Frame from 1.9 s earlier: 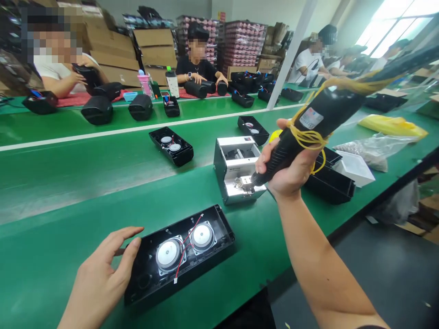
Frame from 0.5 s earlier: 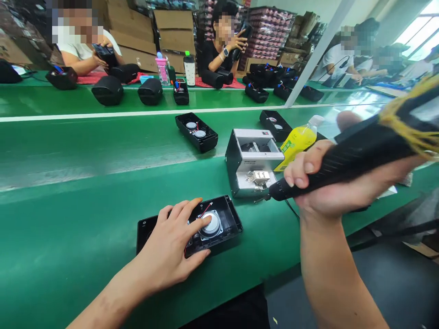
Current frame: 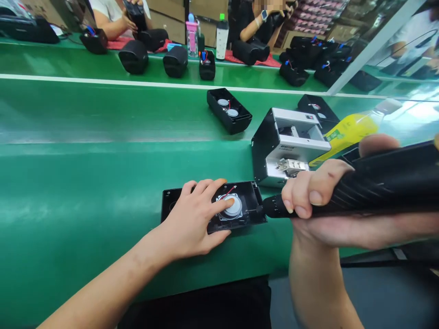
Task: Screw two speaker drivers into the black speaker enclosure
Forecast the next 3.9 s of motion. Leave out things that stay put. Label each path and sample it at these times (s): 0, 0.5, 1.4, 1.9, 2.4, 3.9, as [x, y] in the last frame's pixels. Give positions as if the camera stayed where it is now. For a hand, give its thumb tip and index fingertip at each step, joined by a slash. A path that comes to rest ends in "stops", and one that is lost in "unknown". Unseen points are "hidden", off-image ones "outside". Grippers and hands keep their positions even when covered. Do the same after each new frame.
black electric screwdriver with yellow bands: [370, 186] [334, 185] [322, 193] [318, 201] hidden hidden
left hand: [226, 229]/[233, 206] [226, 230]/[234, 206] [229, 230]/[234, 205] [229, 230]/[233, 206] [224, 226]/[233, 205] [215, 230]/[230, 205]

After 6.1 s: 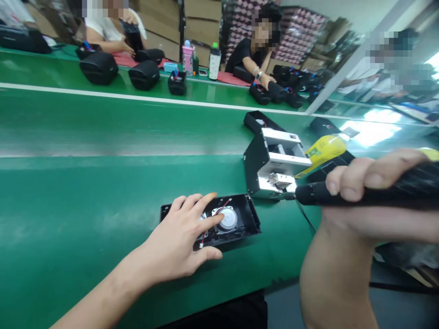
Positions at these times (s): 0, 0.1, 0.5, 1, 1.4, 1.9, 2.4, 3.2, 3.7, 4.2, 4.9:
black electric screwdriver with yellow bands: hidden [412, 160] [408, 139] [409, 147] [438, 149] [423, 157] [417, 148] [421, 151] [418, 186] [350, 194] [250, 205]
left hand: [220, 249]/[225, 218] [215, 241]/[225, 218] [197, 221]/[210, 226] [196, 231]/[207, 229] [193, 232]/[205, 229] [193, 231]/[204, 229] [195, 231]/[206, 231] [195, 232]/[206, 229] [198, 248]/[210, 219] stops

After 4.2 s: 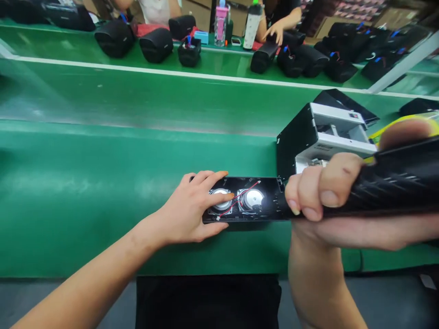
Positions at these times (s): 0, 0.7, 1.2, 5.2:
black electric screwdriver with yellow bands: outside [306, 180] [302, 179] hidden
left hand: [223, 222]/[233, 199] [225, 223]/[234, 199] [226, 223]/[235, 198] [237, 237]/[233, 234]

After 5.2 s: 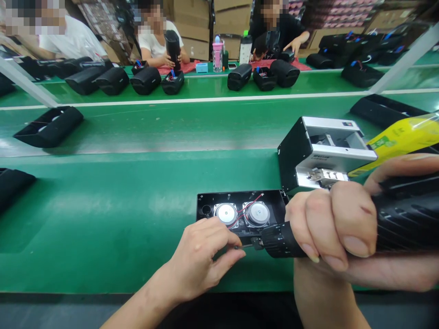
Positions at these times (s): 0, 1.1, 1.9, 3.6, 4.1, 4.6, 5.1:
black electric screwdriver with yellow bands: hidden [297, 198] [279, 212] hidden hidden hidden [305, 142]
left hand: [243, 251]/[239, 248] [228, 237]/[232, 213] [230, 238]/[233, 214] [226, 235]/[230, 212] [227, 235]/[231, 211] [227, 234]/[231, 210] [217, 229]/[228, 210]

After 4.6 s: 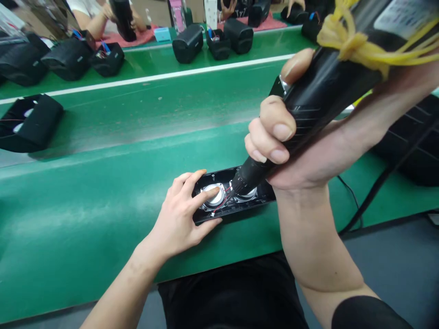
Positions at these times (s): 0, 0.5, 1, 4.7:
black electric screwdriver with yellow bands: hidden [281, 90] [332, 74] outside
left hand: [217, 214]/[218, 190] [208, 211]/[215, 190] [210, 212]/[216, 191] [219, 205]/[219, 211]

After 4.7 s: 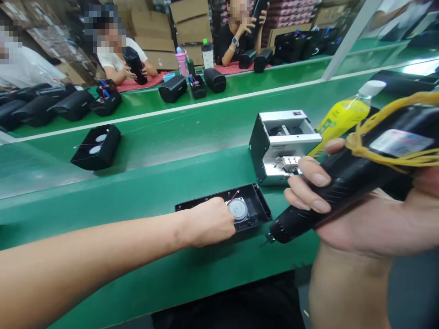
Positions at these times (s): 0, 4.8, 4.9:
black electric screwdriver with yellow bands: [357, 174] [209, 215] [204, 218]
left hand: [214, 226]/[213, 233] [211, 238]/[213, 216] [212, 239]/[213, 216]
right hand: outside/[342, 141] [221, 218]/[204, 194] [219, 217]/[195, 202]

